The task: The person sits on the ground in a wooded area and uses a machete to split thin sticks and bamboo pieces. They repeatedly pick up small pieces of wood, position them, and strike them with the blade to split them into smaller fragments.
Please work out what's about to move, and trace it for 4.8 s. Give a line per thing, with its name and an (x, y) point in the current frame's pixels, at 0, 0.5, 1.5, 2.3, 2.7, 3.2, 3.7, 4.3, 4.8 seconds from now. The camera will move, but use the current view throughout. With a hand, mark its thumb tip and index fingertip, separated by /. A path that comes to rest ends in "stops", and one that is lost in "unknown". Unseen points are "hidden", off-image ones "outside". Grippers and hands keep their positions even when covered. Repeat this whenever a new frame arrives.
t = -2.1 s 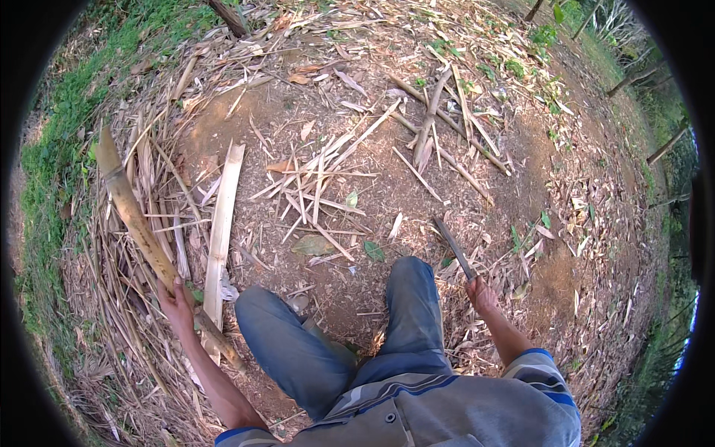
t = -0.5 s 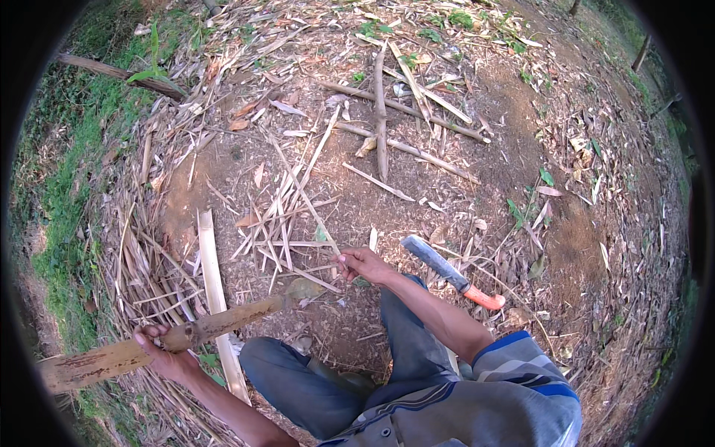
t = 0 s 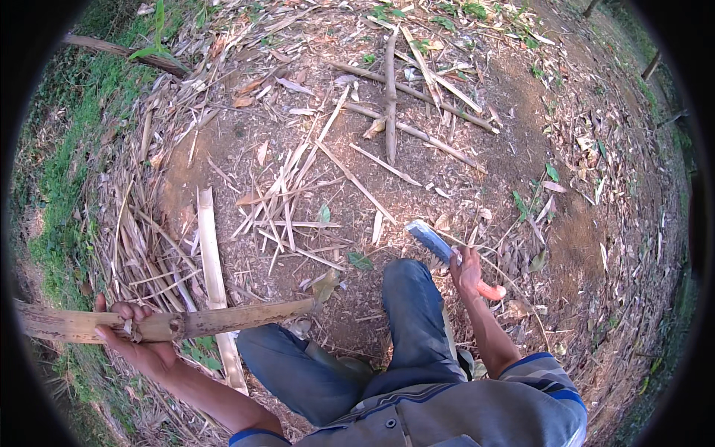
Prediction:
machete with orange handle: (452, 258) (457, 271) hidden hidden hidden hidden hidden hidden (50, 342)
long spotted bamboo piece: (173, 325) (123, 291) (122, 247) (131, 238) (83, 414) (93, 423) hidden (98, 380) (111, 341)
left hand: (99, 323)/(101, 293) (72, 303)/(75, 276) (147, 252)/(144, 238) (179, 269)/(180, 257) (140, 344)/(117, 337) unknown
right hand: (451, 258)/(459, 248) (472, 288)/(482, 281) unknown

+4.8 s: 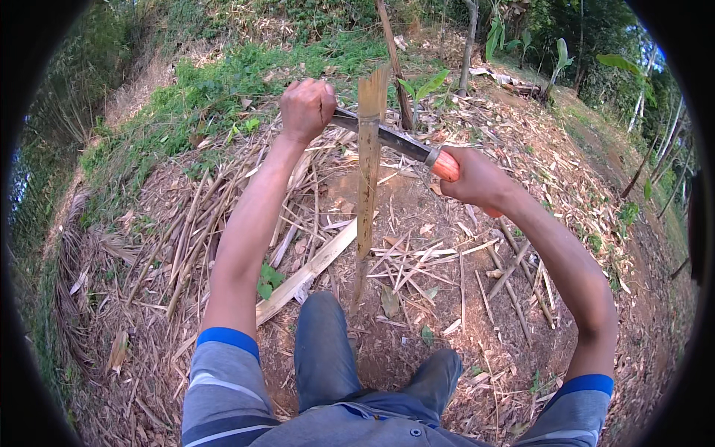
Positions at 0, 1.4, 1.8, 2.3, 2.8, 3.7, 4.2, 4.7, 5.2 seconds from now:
machete with orange handle: (409, 149) (363, 246) (365, 259) (363, 253) (369, 236) (379, 226) (384, 312) (412, 287) (412, 287)
long spotted bamboo piece: (366, 196) (349, 198) (350, 198) (344, 182) (353, 178) (361, 181) (362, 193) (417, 201) (412, 194)
long thin pale bamboo strip: hidden hidden hidden hidden hidden hidden (393, 175) (476, 180) (480, 196)
left hand: (331, 86)/(325, 99) (341, 168)/(346, 165) (355, 167)/(357, 163) (343, 131)/(350, 138) (358, 127)/(357, 134) (370, 132)/(375, 148) (368, 134)/(368, 153) (442, 154)/(433, 179) (426, 161)/(413, 189)
right hand: (445, 184)/(441, 169) (399, 270)/(394, 259) (384, 290)/(385, 280) (380, 285)/(382, 278) (365, 268)/(367, 263) (389, 270)/(391, 266) (382, 306)/(390, 298) (421, 213)/(410, 226) (451, 212)/(441, 224)

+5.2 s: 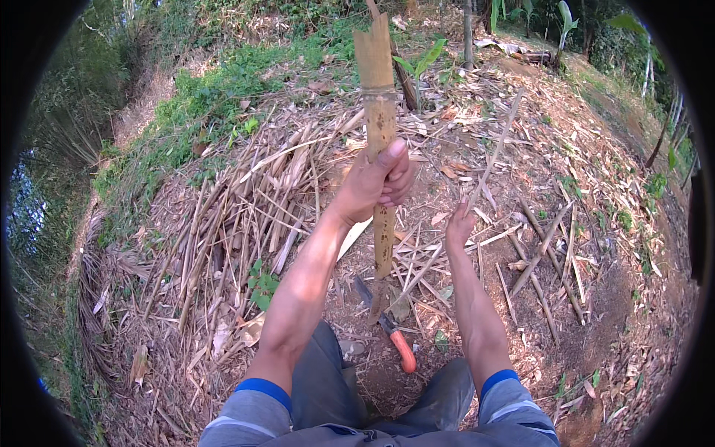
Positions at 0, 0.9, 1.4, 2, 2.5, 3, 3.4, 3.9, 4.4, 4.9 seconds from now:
machete with orange handle: (385, 323) (384, 323) (388, 332) (414, 283) (313, 96) (298, 104) (355, 70) (385, 78) outside (229, 37)
long spotted bamboo piece: (383, 196) (294, 228) (301, 216) (288, 170) (325, 163) (348, 172) (365, 156) (363, 169) (386, 125) (397, 158)
long thin pale bamboo strip: (475, 196) (431, 369) stops
left hand: (395, 147)/(388, 187) (220, 148)/(235, 177) (234, 129)/(247, 154) (262, 128)/(276, 118) (337, 150)/(349, 140) (369, 181)/(364, 149) (376, 190)/(380, 196) (372, 188)/(366, 181) (389, 175)/(386, 169) (399, 213)/(381, 178)
right hand: (468, 201)/(459, 215) (383, 348)/(388, 348) (390, 366)/(400, 354) (405, 322)/(410, 322) (321, 218)/(357, 169) (343, 206)/(380, 176) (370, 204)/(413, 153) (415, 118)/(441, 130) outside/(505, 13) (438, 139)/(454, 149)

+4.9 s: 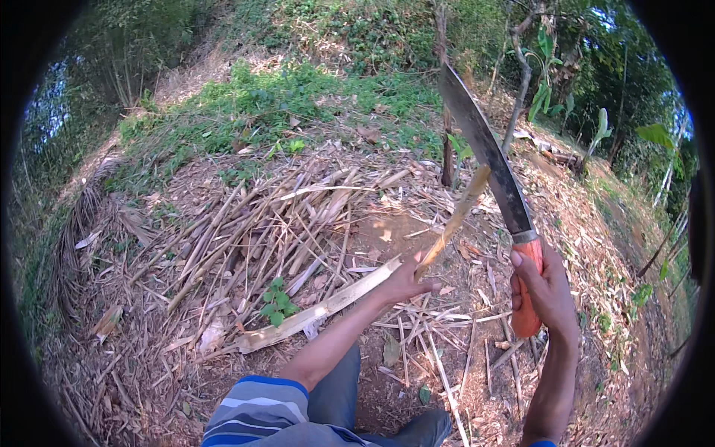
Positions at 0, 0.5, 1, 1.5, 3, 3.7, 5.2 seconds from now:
machete with orange handle: (514, 207) (523, 182) (522, 224) (542, 196) (533, 143) (521, 192) (487, 256)
long spotted bamboo piece: (445, 238) (444, 229) (448, 249) (446, 245) (433, 230) (445, 268) (441, 270)
left hand: (437, 281)/(425, 249) (435, 257)/(412, 237) (441, 286)/(428, 261) (449, 274)/(420, 240) (425, 47)/(394, 72) (436, 105)/(410, 123) (448, 190)/(451, 174)
right hand: (512, 252)/(512, 257) (539, 228)/(535, 234) (520, 282)/(528, 271) (581, 254)/(580, 248) (566, 202)/(559, 178) (559, 248)/(548, 230) (504, 306)/(509, 298)

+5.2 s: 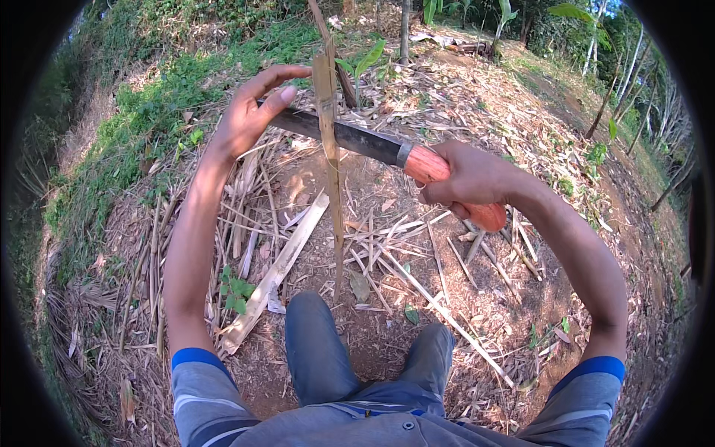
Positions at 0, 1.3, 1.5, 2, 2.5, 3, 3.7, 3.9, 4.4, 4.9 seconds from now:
machete with orange handle: (382, 149) (312, 207) (309, 196) (338, 208) (353, 215) (351, 227) (349, 241) (342, 264) (378, 275) (368, 274)
long spotted bamboo piece: (334, 184) (301, 177) (303, 177) (321, 163) (342, 186) (358, 216) (344, 179) (332, 184) (327, 222) (344, 205)
narrow split bamboo slat: hidden hidden (309, 130) (331, 134) (348, 154) (403, 140) (349, 158) (348, 183) (400, 252) (400, 252)
left hand: (305, 98)/(308, 81) (305, 71)/(304, 91) (318, 85)/(314, 102) (308, 89)/(315, 107) (354, 122)/(353, 132) (416, 210)/(407, 183) (351, 123)/(348, 135) (282, 129)/(302, 136) (243, 193)/(269, 200) (343, 153)/(345, 169)
right hand: (427, 197)/(433, 187) (306, 244)/(316, 240) (287, 234)/(300, 231) (335, 238)/(342, 233) (352, 246)/(356, 239) (330, 241)/(338, 240) (345, 274)/(356, 264) (334, 285)/(345, 279) (372, 292)/(374, 291) (362, 294)/(366, 295)

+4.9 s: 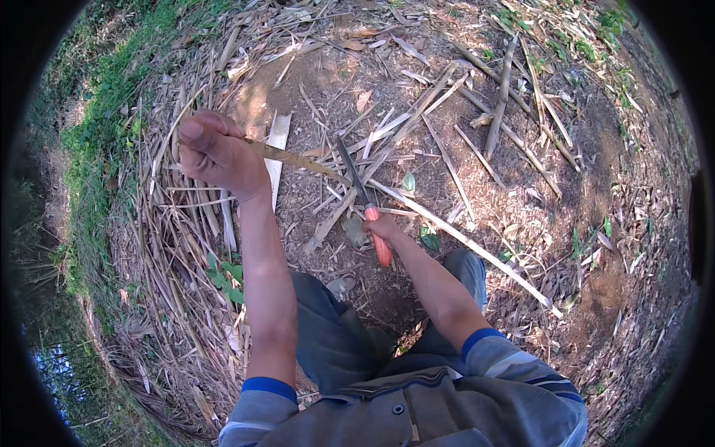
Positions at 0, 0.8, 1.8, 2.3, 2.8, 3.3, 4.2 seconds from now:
machete with orange handle: (364, 199) (395, 249) (372, 233) (347, 242) (341, 273) (438, 256) (465, 245)
long spotted bamboo piece: (279, 155) (310, 273) (207, 318) (201, 296) (150, 350) (317, 150) (317, 150)
narrow split bamboo slat: (380, 160) (380, 160) (380, 160) (380, 160) (380, 160) (380, 160) (404, 179)
left hand: (183, 130)/(224, 132) (80, 192)/(155, 175) (111, 256)/(148, 239) (162, 237)/(163, 234) (108, 291)/(108, 286) (310, 240)/(308, 235) (343, 284)/(341, 268)
right hand: (364, 227)/(370, 225) (396, 276)/(404, 266) (383, 279)/(387, 269) (359, 287)/(364, 270) (348, 297)/(352, 292) (437, 303)/(435, 293) (445, 280)/(444, 265)

